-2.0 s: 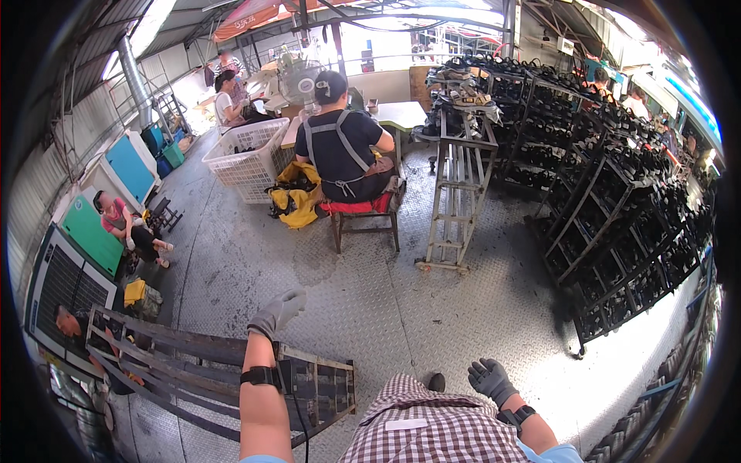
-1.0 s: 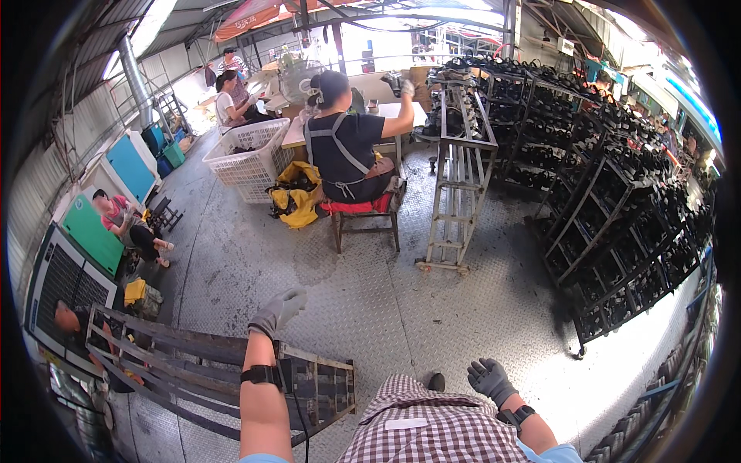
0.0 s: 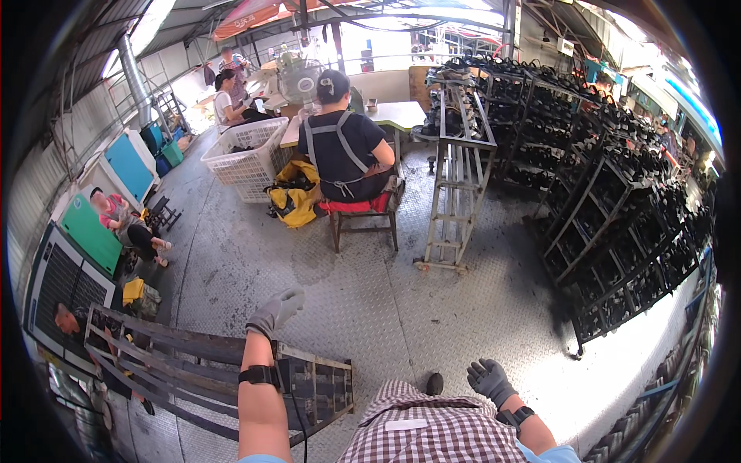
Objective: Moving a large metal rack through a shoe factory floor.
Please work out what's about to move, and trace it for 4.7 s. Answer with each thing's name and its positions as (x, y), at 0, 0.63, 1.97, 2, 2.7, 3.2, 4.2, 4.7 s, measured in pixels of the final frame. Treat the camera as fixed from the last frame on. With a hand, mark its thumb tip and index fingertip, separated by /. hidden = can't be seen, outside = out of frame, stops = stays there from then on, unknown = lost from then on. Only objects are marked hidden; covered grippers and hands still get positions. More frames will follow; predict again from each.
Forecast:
left hand: (302, 296)/(304, 296) (302, 297)/(305, 296) (302, 297)/(302, 294) (302, 297)/(303, 293) (293, 290)/(287, 283) (262, 266)/(237, 248) (301, 301)/(300, 297) (303, 300)/(299, 294)

